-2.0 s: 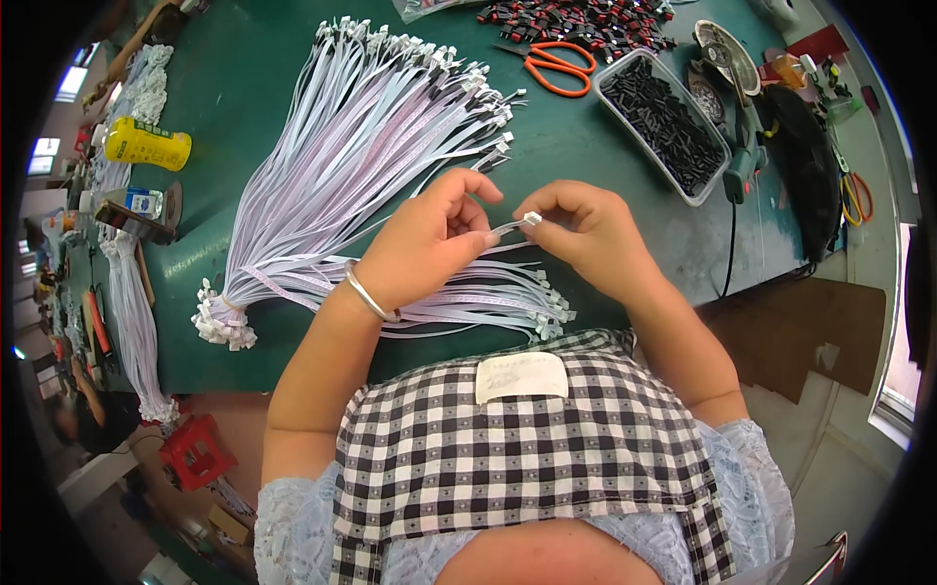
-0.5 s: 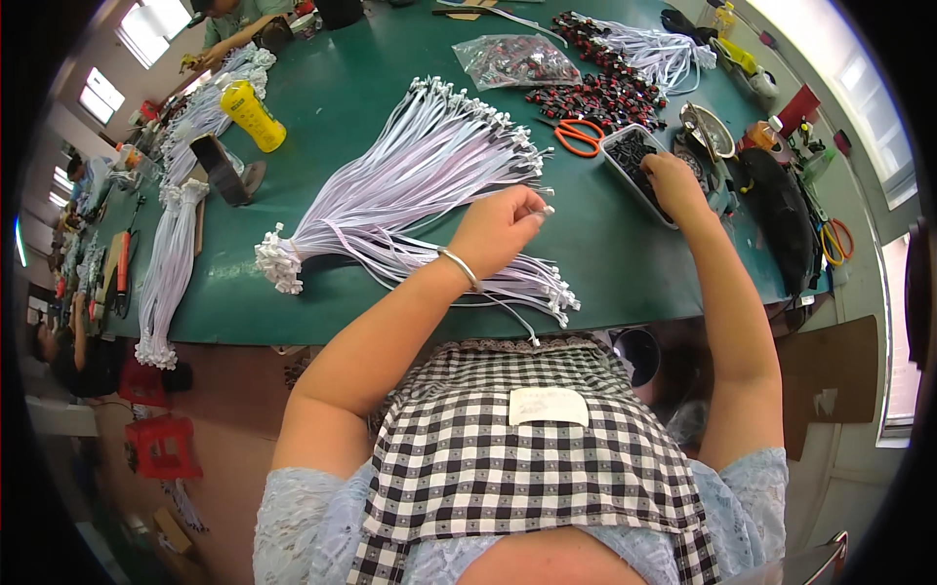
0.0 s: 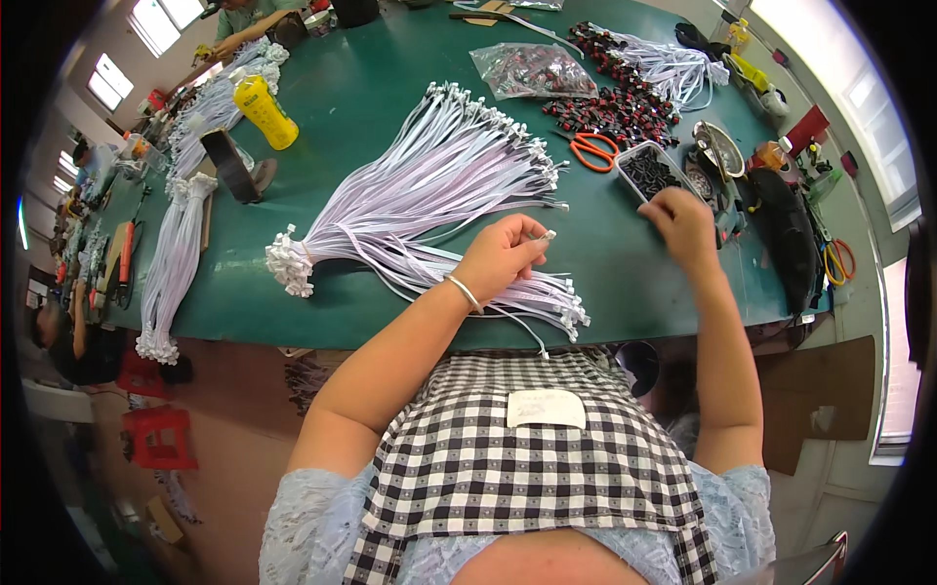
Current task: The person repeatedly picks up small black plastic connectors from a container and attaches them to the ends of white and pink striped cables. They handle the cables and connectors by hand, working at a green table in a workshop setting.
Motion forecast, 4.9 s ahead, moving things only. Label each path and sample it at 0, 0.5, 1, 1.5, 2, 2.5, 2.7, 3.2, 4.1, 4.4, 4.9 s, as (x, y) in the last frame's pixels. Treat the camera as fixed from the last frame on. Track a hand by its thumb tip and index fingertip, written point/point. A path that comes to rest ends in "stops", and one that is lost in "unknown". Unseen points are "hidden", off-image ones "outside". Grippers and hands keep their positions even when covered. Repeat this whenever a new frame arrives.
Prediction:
white and pink striped cable: (542, 237) (563, 276) (558, 273) (558, 276) (559, 294) stops
small black plastic connectors: hidden hidden (575, 262) (566, 269) (579, 260) (578, 285) (579, 286) (575, 289) (570, 288) (570, 285) (573, 293)
left hand: (546, 243)/(544, 242) (564, 281)/(561, 281) (557, 278)/(558, 283) (557, 277)/(557, 286) (558, 288)/(562, 294) (561, 291)/(562, 292) (559, 293)/(560, 292) (557, 288)/(557, 292) (558, 285)/(555, 288) (557, 283)/(554, 286) (549, 303)/(560, 284)
right hand: (645, 212)/(654, 211) (638, 286)/(647, 283) (584, 268)/(576, 254) (572, 268)/(570, 257) (582, 263)/(576, 255) (585, 287)/(586, 281) (584, 289)/(587, 282) (582, 291)/(584, 284) (578, 294)/(580, 284) (577, 292)/(578, 282) (581, 299)/(579, 293)

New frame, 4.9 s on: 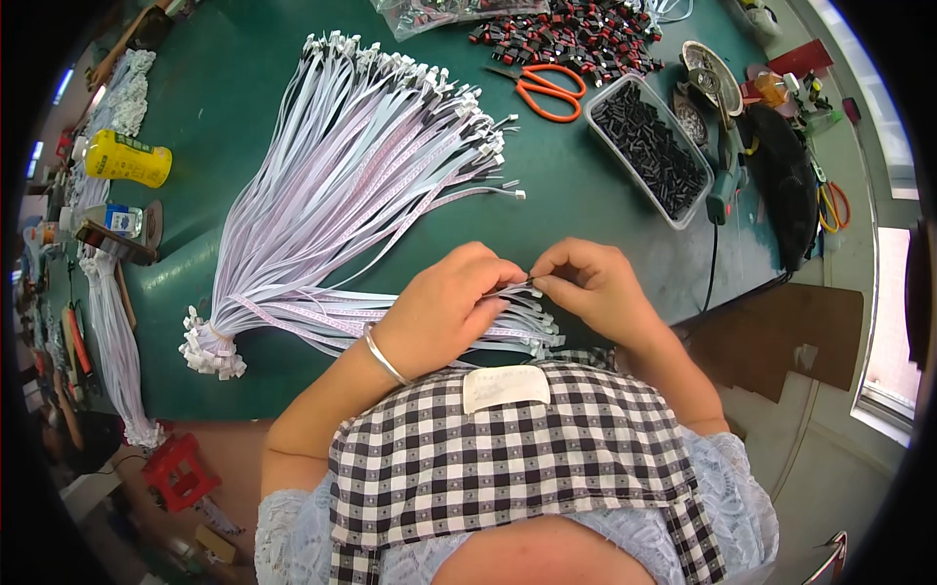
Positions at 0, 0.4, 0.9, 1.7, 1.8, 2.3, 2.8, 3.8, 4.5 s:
white and pink striped cable: (515, 288) (503, 258) (490, 174) hidden hidden hidden hidden hidden hidden
white and pink striped cable: hidden hidden hidden (519, 267) (519, 259) (494, 240) (491, 242) (495, 250) (495, 252)
small black plastic connectors: (529, 279) (508, 255) (500, 182) hidden hidden hidden hidden hidden hidden
left hand: (502, 300)/(512, 272) (498, 262)/(505, 232) (480, 183)/(485, 174) (498, 269)/(501, 258) (502, 267)/(509, 255) (495, 251)/(498, 255) (491, 252)/(496, 256) (497, 265)/(501, 259) (497, 267)/(501, 260)
right hand: (539, 283)/(536, 274) (525, 261)/(522, 251) (525, 173)/(522, 159) (651, 150)/(661, 149) (649, 147)/(660, 148) (656, 158)/(662, 157) (596, 242)/(590, 223) (530, 255)/(525, 241) (526, 257)/(524, 245)

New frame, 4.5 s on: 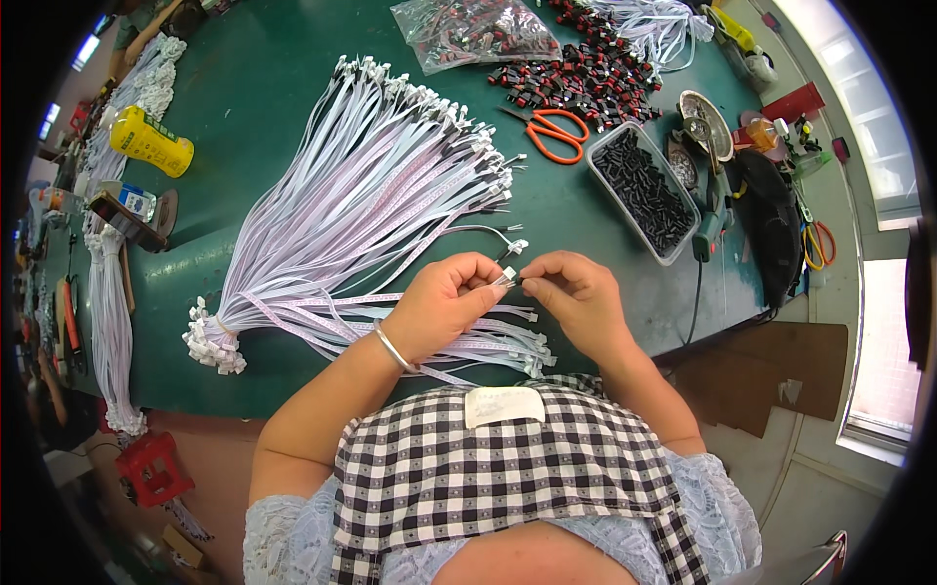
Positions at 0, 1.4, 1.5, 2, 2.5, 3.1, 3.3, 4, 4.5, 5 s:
white and pink striped cable: (499, 279) (501, 282) (501, 285) (502, 294) (494, 226) hidden hidden hidden hidden hidden
white and pink striped cable: hidden hidden hidden hidden (492, 294) (525, 286) (521, 269) (505, 277) stops
small black plastic connectors: (518, 281) (515, 286) (513, 288) (502, 302) (500, 231) hidden hidden hidden hidden hidden
small black plastic connectors: hidden hidden hidden hidden hidden hidden hidden (594, 266) (534, 279) (526, 275)
left hand: (501, 293)/(503, 287) (499, 297)/(501, 286) (498, 300)/(501, 283) (486, 301)/(497, 262) (480, 235)/(480, 228) (511, 286)/(521, 278) (514, 277)/(519, 263) (505, 284)/(504, 280) stops
right hand: (527, 286)/(526, 275) (525, 286)/(523, 277) (521, 290)/(521, 281) (513, 299)/(508, 287) (638, 201)/(639, 195) (652, 194)/(647, 189) (649, 189)/(643, 183) (606, 270)/(601, 263) (543, 281)/(542, 270) (534, 280)/(533, 271)

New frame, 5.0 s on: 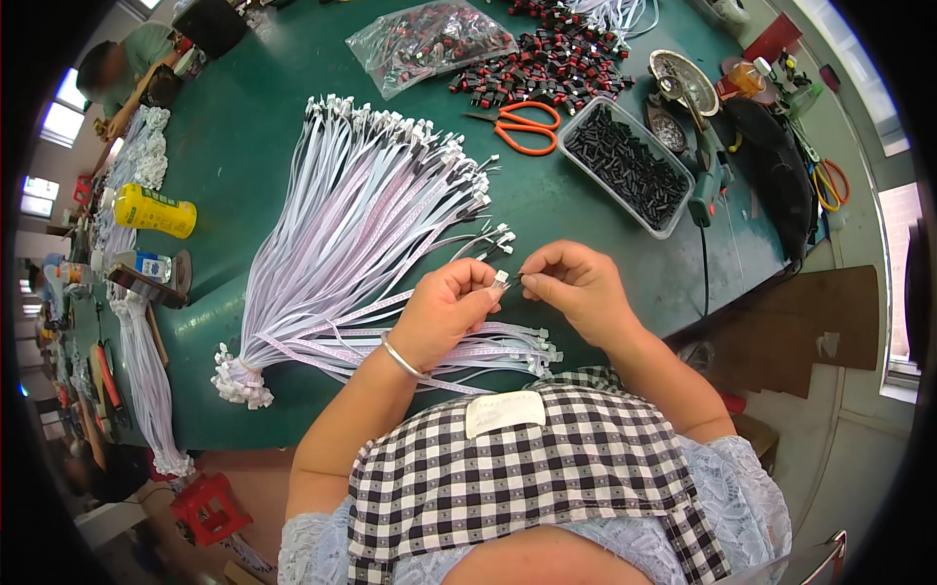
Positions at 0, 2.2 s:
left hand: (498, 290)/(500, 285) (485, 278)/(483, 273)
right hand: (526, 280)/(525, 272) (748, 117)/(753, 96)

